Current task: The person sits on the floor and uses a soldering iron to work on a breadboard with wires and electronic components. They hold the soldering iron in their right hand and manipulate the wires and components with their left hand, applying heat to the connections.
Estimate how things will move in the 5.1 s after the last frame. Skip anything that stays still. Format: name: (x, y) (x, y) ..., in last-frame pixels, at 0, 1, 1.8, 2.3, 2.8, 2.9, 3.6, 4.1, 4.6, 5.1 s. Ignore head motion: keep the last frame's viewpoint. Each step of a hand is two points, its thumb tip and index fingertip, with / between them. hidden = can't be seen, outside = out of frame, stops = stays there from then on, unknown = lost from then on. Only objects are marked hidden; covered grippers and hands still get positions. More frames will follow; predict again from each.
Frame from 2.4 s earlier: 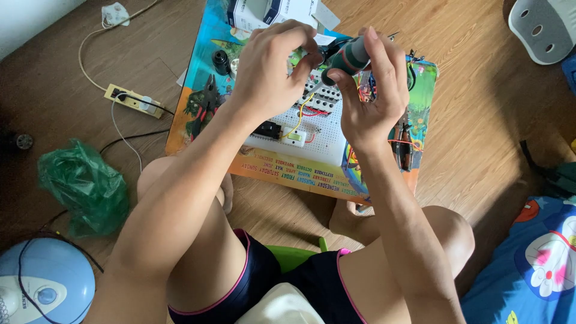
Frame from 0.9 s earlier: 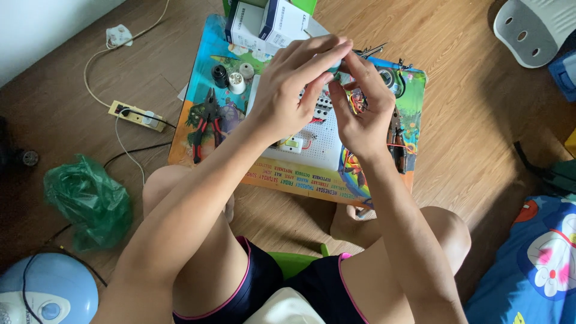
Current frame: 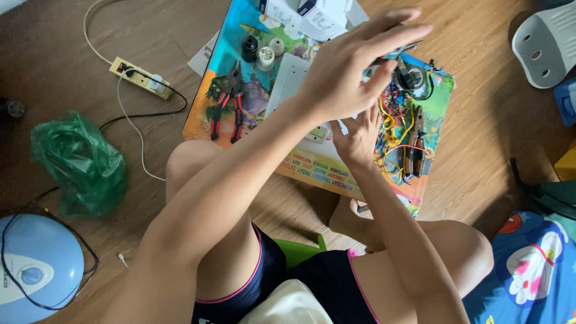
screwdriver with teal and grey handle: (378, 65) (379, 65) (387, 59) (383, 63) (386, 63) (387, 63) (399, 60) (405, 61) (393, 62) (390, 66)
left hand: (384, 56)/(425, 28) (390, 56)/(428, 28) (398, 55)/(430, 27) (393, 59)/(431, 27) (398, 59)/(434, 30) (400, 58)/(435, 29) (413, 60)/(446, 28) (421, 64)/(440, 38) (422, 65)/(439, 25) (422, 67)/(436, 31)
right hand: (333, 116)/(337, 107) (334, 114)/(340, 94) (334, 112)/(346, 94) (342, 106)/(357, 87) (341, 104)/(351, 86) (343, 105)/(351, 85) (340, 105)/(351, 85) (341, 110)/(348, 87) (339, 102)/(352, 83) (340, 104)/(350, 88)

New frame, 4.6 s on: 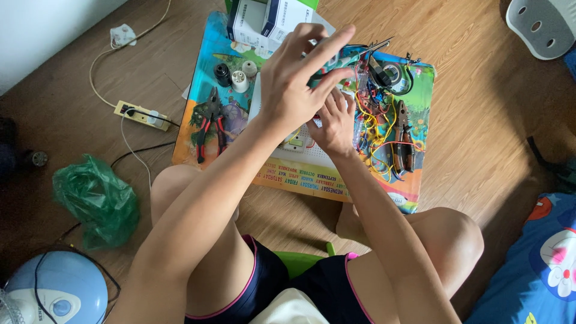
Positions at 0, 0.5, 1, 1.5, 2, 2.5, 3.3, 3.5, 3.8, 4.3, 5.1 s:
screwdriver with teal and grey handle: (322, 68) (321, 72) (317, 72) (315, 72) (316, 72) (316, 72) (316, 75) (318, 75) (321, 65) (315, 47) (328, 57)
left hand: (357, 66)/(347, 30) (355, 68)/(348, 35) (350, 62)/(344, 31) (350, 64)/(343, 29) (350, 62)/(341, 29) (352, 65)/(343, 32) (349, 65)/(343, 33) (323, 69)/(344, 31) (356, 66)/(340, 29) (318, 50)/(325, 12) (318, 60)/(340, 25)

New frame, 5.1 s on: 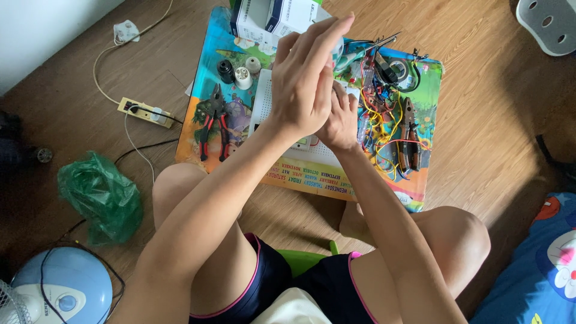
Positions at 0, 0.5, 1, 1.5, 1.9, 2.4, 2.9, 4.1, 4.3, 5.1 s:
screwdriver with teal and grey handle: (334, 54) (321, 66) (332, 59) (327, 59) (330, 63) (329, 67) (320, 58) (326, 52) (323, 54) hidden
left hand: (324, 57)/(347, 21) (352, 48)/(348, 31) (323, 50)/(344, 25) (361, 49)/(359, 33) (343, 52)/(352, 22) (376, 64)/(354, 43) (343, 44)/(351, 31) (348, 46)/(353, 35) (342, 48)/(356, 33) (346, 45)/(345, 59)
right hand: (312, 103)/(319, 84) (316, 108)/(320, 90) (313, 107)/(318, 89) (315, 110)/(320, 91) (315, 111)/(321, 91) (315, 114)/(322, 97) (310, 104)/(317, 89) (310, 104)/(316, 90) (307, 106)/(315, 90) (318, 110)/(320, 109)

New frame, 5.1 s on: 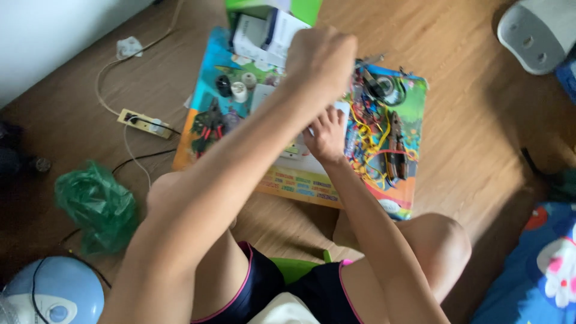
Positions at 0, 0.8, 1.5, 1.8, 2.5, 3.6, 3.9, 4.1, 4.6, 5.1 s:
left hand: (332, 64)/(331, 76) (326, 70)/(312, 63) (325, 95)/(325, 85) (322, 50)/(308, 50) (330, 61)/(363, 46) (332, 76)/(338, 79) (316, 56)/(308, 78) (324, 79)/(332, 94) (326, 74)/(318, 93) (320, 59)/(310, 89)
right hand: (309, 122)/(310, 121) (302, 122)/(306, 98) (304, 123)/(308, 108) (304, 122)/(308, 106) (304, 123)/(308, 100) (304, 120)/(310, 105) (309, 123)/(310, 107) (310, 126)/(312, 123) (303, 122)/(309, 105) (304, 125)/(309, 111)

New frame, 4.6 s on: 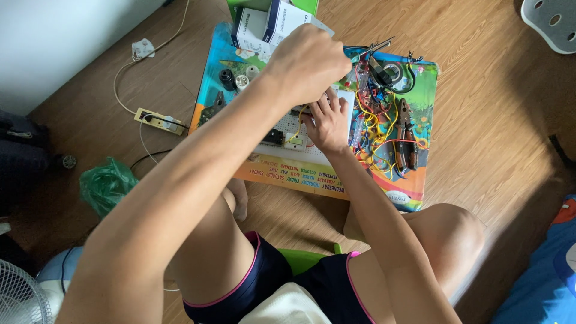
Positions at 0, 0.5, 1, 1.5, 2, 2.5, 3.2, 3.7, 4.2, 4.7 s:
left hand: (321, 60)/(313, 80) (314, 45)/(305, 75) (324, 53)/(314, 76) (319, 56)/(314, 70) (315, 56)/(315, 70) (321, 60)/(312, 76) (327, 56)/(312, 77) (324, 34)/outside (331, 49)/(333, 36) (320, 59)/(329, 56)

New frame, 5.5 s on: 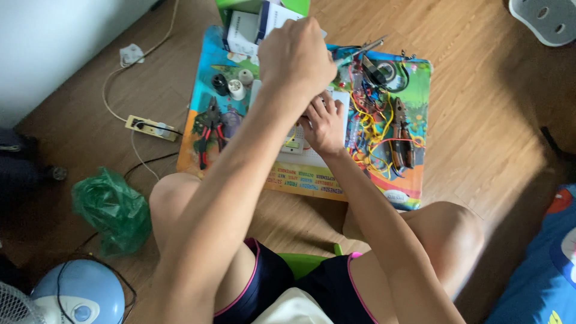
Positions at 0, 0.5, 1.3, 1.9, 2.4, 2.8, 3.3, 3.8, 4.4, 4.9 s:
screwdriver with teal and grey handle: hidden hidden hidden hidden hidden hidden hidden (322, 60) (285, 62) (258, 56)
left hand: (328, 58)/(311, 51) (308, 66)/(309, 64) (316, 72)/(310, 76) (320, 52)/(320, 72) (316, 66)/(312, 73) (318, 67)/(311, 74) (321, 66)/(314, 76) (327, 60)/(317, 38) (313, 62)/(282, 27) (290, 56)/(254, 23)
right hand: (303, 112)/(304, 103) (301, 115)/(301, 95) (302, 113)/(303, 97) (310, 117)/(311, 115) (301, 114)/(304, 101) (301, 114)/(302, 98) (299, 115)/(302, 97) (298, 117)/(303, 96) (309, 115)/(308, 107) (303, 113)/(305, 116)

